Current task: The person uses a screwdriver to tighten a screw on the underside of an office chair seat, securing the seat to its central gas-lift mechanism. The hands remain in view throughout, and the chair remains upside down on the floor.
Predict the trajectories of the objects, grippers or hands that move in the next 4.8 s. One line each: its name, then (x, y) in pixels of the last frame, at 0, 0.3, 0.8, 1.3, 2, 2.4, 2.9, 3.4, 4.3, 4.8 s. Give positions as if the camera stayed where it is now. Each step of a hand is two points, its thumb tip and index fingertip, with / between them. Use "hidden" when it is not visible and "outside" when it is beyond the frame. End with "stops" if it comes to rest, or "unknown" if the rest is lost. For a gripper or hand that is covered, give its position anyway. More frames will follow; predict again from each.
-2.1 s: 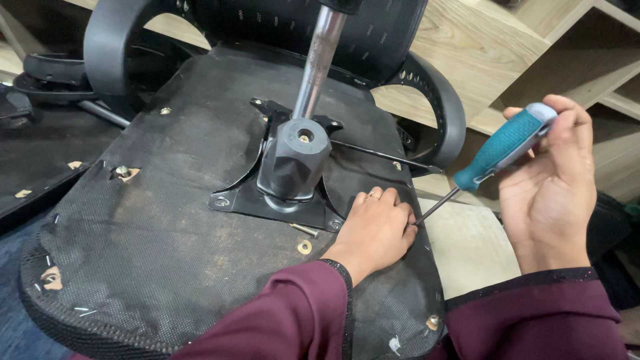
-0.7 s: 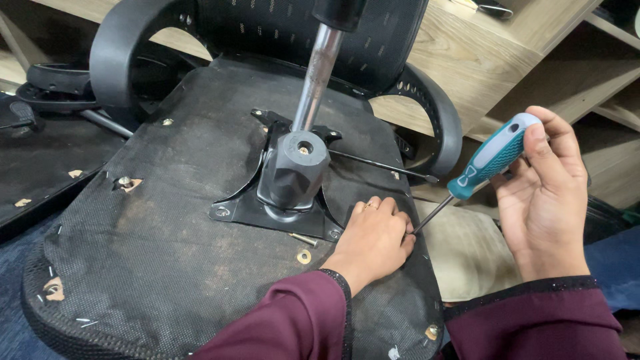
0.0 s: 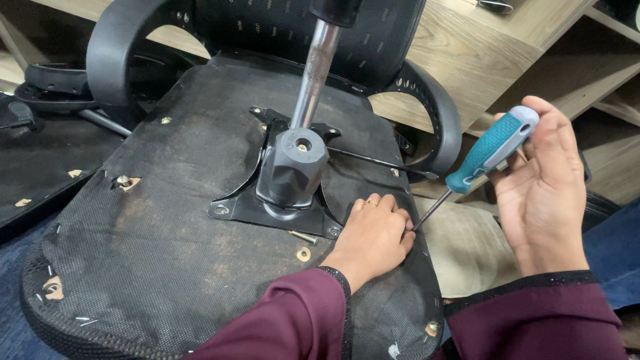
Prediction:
teal and grey screwdriver: (481, 160) (482, 160) (483, 162) (484, 163) (474, 162) (464, 164) (461, 182) (457, 173) (443, 174) (444, 173)
left hand: (411, 236)/(403, 228) (411, 236)/(402, 228) (411, 237)/(403, 229) (411, 237)/(403, 228) (407, 237)/(400, 230) (408, 241)/(401, 232) (409, 250)/(401, 240) (401, 239)/(392, 232) (388, 246)/(384, 237) (387, 243)/(383, 234)
right hand: (549, 122)/(531, 108) (517, 130)/(532, 104) (519, 133)/(533, 107) (520, 132)/(534, 106) (519, 125)/(530, 99) (508, 122)/(510, 101) (501, 142)/(505, 113) (503, 132)/(489, 113) (479, 132)/(464, 117) (476, 131)/(467, 115)

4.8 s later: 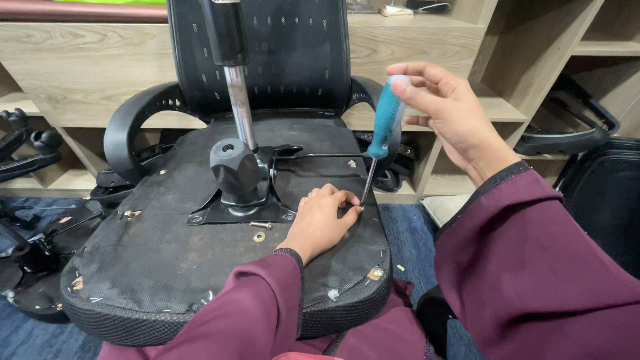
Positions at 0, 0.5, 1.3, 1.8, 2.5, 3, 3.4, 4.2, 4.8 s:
teal and grey screwdriver: (384, 132) (388, 134) (393, 133) (397, 130) (403, 130) (404, 129) (410, 130) (412, 127) (417, 131)
left hand: (357, 212)/(355, 206) (356, 212)/(354, 204) (354, 209)/(353, 203) (354, 209)/(352, 202) (358, 208)/(356, 198) (360, 206)/(361, 197) (360, 207)/(361, 198) (361, 204)/(362, 195) (361, 203)/(363, 193)
right hand: (401, 87)/(393, 75) (398, 89)/(399, 74) (404, 87)/(404, 73) (425, 86)/(423, 60) (426, 85)/(430, 58) (438, 88)/(427, 72) (444, 91)/(434, 73) (442, 91)/(436, 66) (436, 92)/(439, 66)

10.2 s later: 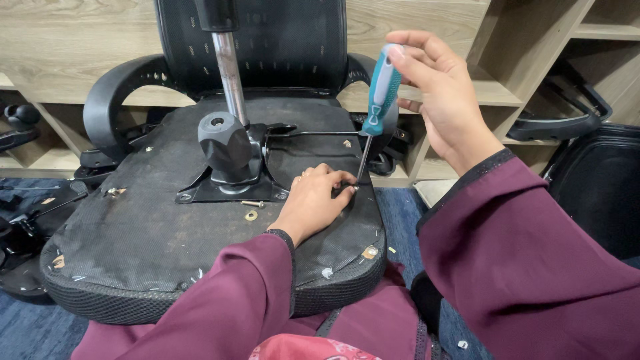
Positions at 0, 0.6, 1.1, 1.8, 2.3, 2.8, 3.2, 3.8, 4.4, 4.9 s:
right hand: (396, 58)/(393, 43) (396, 54)/(393, 37) (402, 54)/(389, 38) (397, 53)/(396, 40) (399, 57)/(391, 42) (397, 59)/(389, 41) (393, 60)/(386, 43) (388, 60)/(393, 43) (398, 59)/(397, 36) (413, 57)/(402, 42)

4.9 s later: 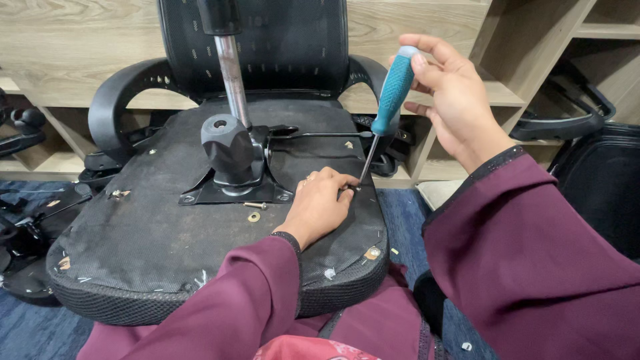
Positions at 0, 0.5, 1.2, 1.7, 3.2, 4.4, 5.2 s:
right hand: (414, 59)/(403, 44) (403, 59)/(395, 45) (408, 59)/(395, 44) (393, 61)/(390, 47) (409, 48)/(391, 40) (406, 55)/(404, 42) (403, 54)/(403, 40)

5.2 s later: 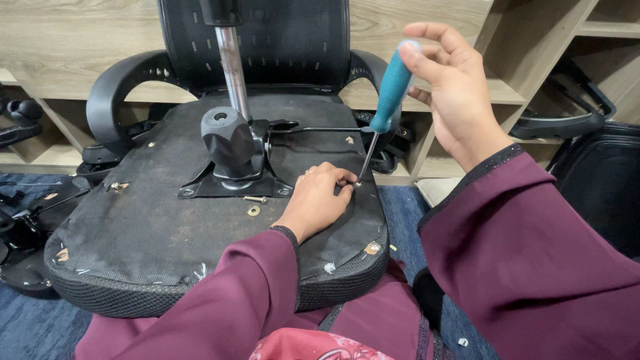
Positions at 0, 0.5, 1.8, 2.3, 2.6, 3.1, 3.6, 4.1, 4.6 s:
right hand: (407, 47)/(407, 34) (415, 47)/(402, 34) (408, 50)/(395, 38) (400, 50)/(396, 40) (407, 52)/(400, 31) (414, 46)/(402, 41) (392, 54)/(397, 34) (397, 54)/(397, 36) (408, 52)/(401, 30)

